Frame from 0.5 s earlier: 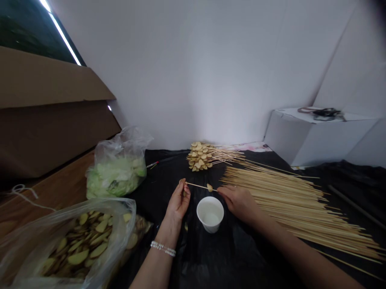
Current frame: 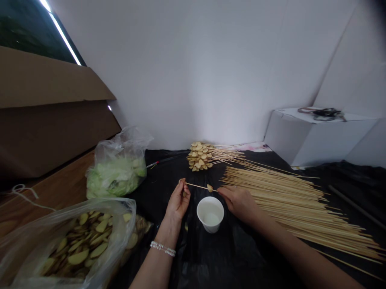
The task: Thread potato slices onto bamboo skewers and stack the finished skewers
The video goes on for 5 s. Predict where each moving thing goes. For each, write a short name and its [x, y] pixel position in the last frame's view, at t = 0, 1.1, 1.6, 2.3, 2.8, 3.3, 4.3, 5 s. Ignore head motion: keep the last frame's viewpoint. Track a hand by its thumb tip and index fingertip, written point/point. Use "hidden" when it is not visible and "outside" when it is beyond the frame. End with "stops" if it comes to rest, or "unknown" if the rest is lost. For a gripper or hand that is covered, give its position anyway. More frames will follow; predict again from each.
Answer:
right hand: [223, 194]/[217, 194] [221, 196]/[219, 200] [222, 195]/[219, 197] [222, 196]/[219, 199] [221, 196]/[221, 202] [221, 196]/[219, 202] [222, 196]/[218, 197] [223, 195]/[220, 199]

